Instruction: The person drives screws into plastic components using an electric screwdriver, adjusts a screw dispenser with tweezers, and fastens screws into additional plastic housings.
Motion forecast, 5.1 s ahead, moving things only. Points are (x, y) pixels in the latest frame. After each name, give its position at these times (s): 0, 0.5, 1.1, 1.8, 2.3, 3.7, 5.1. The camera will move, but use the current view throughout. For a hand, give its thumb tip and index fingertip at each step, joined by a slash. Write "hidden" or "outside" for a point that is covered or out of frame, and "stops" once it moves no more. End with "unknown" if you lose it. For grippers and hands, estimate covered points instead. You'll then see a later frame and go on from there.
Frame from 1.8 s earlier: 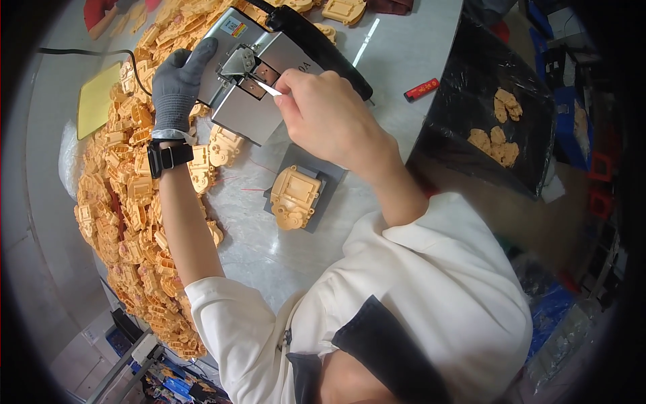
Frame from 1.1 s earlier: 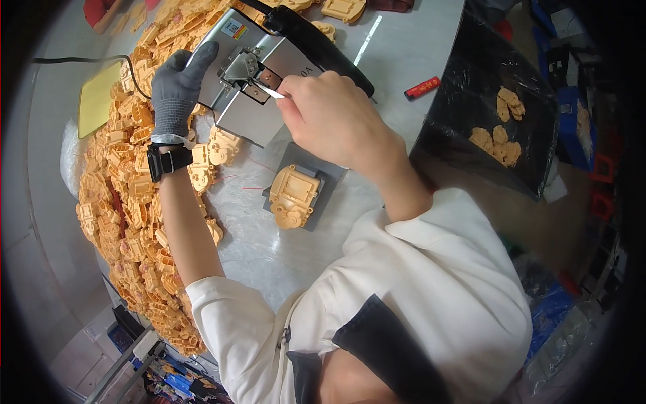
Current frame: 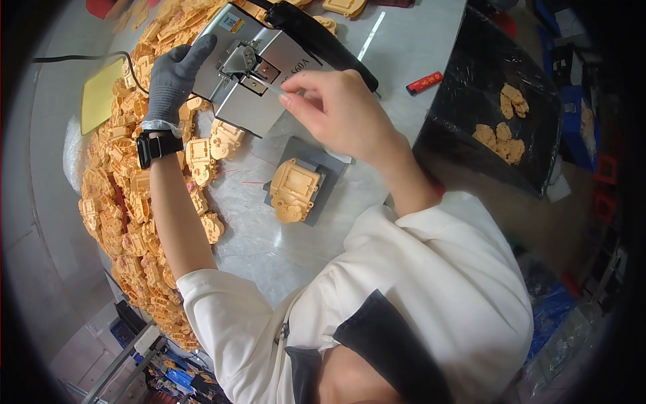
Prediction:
silver screw dispenser: (252, 71) (253, 68) (252, 69) (253, 68) (243, 66) (252, 81) (263, 79)
metal tweezers: (277, 90) (268, 80) (274, 81) (268, 82) (293, 78) (318, 124) (322, 108)
left hand: (210, 43)/(201, 62) (210, 43)/(201, 60) (211, 42)/(202, 61) (210, 42)/(201, 61) (199, 38)/(195, 54) (280, 219)/(238, 209) (258, 106)/(230, 68)
right hand: (284, 97)/(287, 93) (275, 91)/(277, 88) (284, 91)/(286, 86) (273, 91)/(277, 85) (305, 91)/(306, 86) (329, 132)/(330, 125) (337, 118)/(334, 109)

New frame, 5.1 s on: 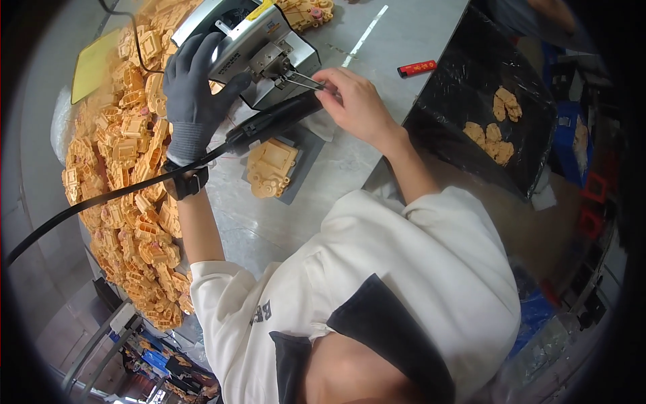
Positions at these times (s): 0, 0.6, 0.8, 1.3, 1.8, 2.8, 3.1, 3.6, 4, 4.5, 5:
silver screw dispenser: (252, 48) (251, 44) (250, 42) (251, 42) (251, 41) (227, 28) (223, 29) (210, 57) (215, 52) (210, 60) (206, 45)
metal tweezers: (308, 82) (303, 86) (305, 84) (302, 82) (290, 72) (310, 40) outside (226, 9) outside (224, 33) (233, 38)
left hand: (244, 75)/(220, 35) (249, 51)/(225, 41) (249, 50)/(226, 40) (256, 48)/(225, 15) (261, 44)/(229, 17) outside/(185, 6) outside/(184, 5) (184, 6)/outside (187, 1)/outside (188, 10)/outside (184, 4)/outside
right hand: (322, 93)/(320, 84) (315, 92)/(314, 86) (319, 93)/(317, 86) (310, 89)/(309, 84) (299, 82)/(300, 76) (325, 38)/(308, 32) (318, 22)/outside (209, 14)/(206, 2) (225, 5)/outside (208, 23)/(200, 14) (204, 35)/(204, 14)

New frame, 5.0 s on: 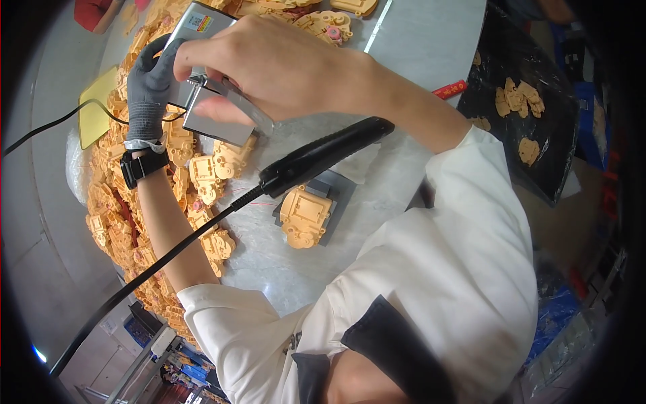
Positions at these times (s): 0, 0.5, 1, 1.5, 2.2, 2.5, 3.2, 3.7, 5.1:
silver screw dispenser: (212, 89) (215, 81) (212, 90) (224, 59) (221, 73) (225, 72) (259, 84) stops
metal tweezers: (242, 104) (263, 74) (254, 98) (277, 118) (305, 98) (333, 92) (426, 124) (387, 103) (359, 226)
black electric screwdriver: (326, 154) (326, 154) (326, 154) (326, 154) (326, 154) (326, 154) (326, 154) (326, 154) (250, 194)
left hand: (174, 49)/(174, 38) (178, 45)/(177, 40) (177, 49)/(175, 43) (181, 42)/(179, 40) (182, 42)/(172, 39) (187, 43)/(175, 37) (221, 109)/(162, 105) (300, 237)/(249, 221) (335, 248)/(286, 244)
right hand: (205, 105)/(198, 79) (231, 69)/(213, 47) (221, 85)/(201, 62) (234, 98)/(218, 92) (236, 86)/(230, 71) (267, 79)/(257, 77) (441, 102)/(411, 72) (400, 108)/(387, 103) (238, 221)/(222, 201)

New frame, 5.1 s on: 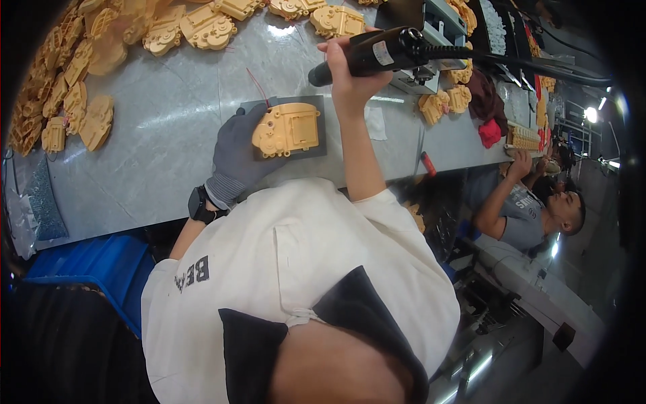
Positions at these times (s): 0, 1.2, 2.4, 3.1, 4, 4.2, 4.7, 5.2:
black electric screwdriver: (368, 57) (393, 128) (382, 146) (371, 147) (359, 148) (446, 153) (460, 92) (498, 117)
left hand: (278, 156)/(264, 105) (283, 150)/(284, 139) (286, 153)/(280, 145) (296, 144)/(280, 99) (295, 137)/(288, 94) (293, 140)/(282, 96) (287, 140)/(276, 95) (287, 139)/(277, 96)
right hand: (329, 46)/(356, 30) (427, 126)/(418, 83) (377, 145)/(388, 98) (351, 148)/(360, 107) (286, 132)/(306, 119) (448, 147)/(462, 133) (453, 69)/(462, 70) (501, 93)/(513, 96)

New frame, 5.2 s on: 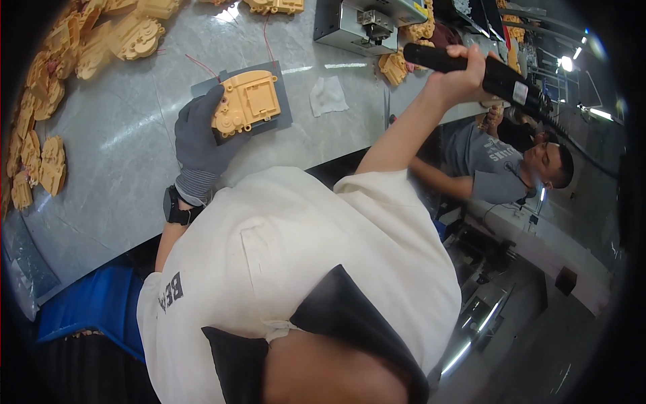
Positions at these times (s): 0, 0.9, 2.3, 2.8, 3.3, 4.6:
black electric screwdriver: (472, 73) (446, 123) (470, 162) (481, 162) (473, 155) (451, 152)
left hand: (242, 131)/(221, 88) (241, 132)/(214, 90) (342, 159)/(355, 140) (349, 164)/(364, 131) (326, 173)/(345, 140) (315, 138)/(318, 122)
right hand: (473, 47)/(487, 50) (436, 104)/(449, 106) (482, 151)/(495, 143) (495, 158)/(505, 152) (489, 147)/(499, 138) (494, 166)/(530, 134)

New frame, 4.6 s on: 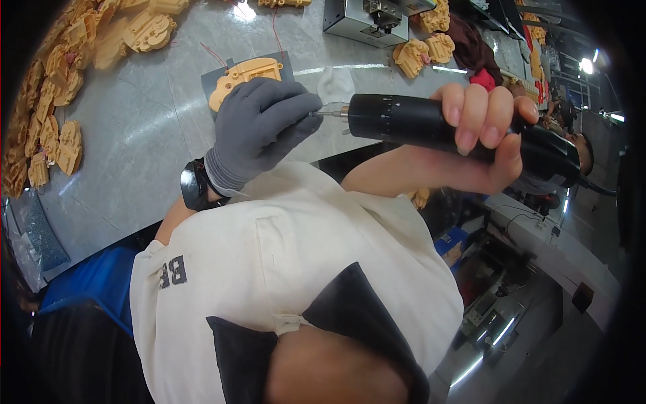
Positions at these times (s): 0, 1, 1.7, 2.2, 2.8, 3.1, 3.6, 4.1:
black electric screwdriver: (459, 129) (425, 130) (318, 2) (300, 1) (289, 3) (284, 2) (368, 28) (241, 16)
orange plastic housing with red wires: (245, 79) (245, 79) (245, 79) (245, 79) (245, 79) (245, 79) (250, 86) (127, 79)
left hand: (315, 120)/(316, 102) (295, 132)/(294, 119) (255, 114)/(212, 61) (249, 114)/(213, 65) (259, 105)/(231, 56) (264, 95)/(235, 50) (250, 100)/(233, 59) (114, 91)/(138, 68)
right hand: (509, 146)/(546, 106) (487, 153)/(507, 73) (213, 25)/outside (198, 26)/outside (204, 19)/outside (212, 13)/outside (349, 5)/(367, 4) (388, 126)/(389, 113)

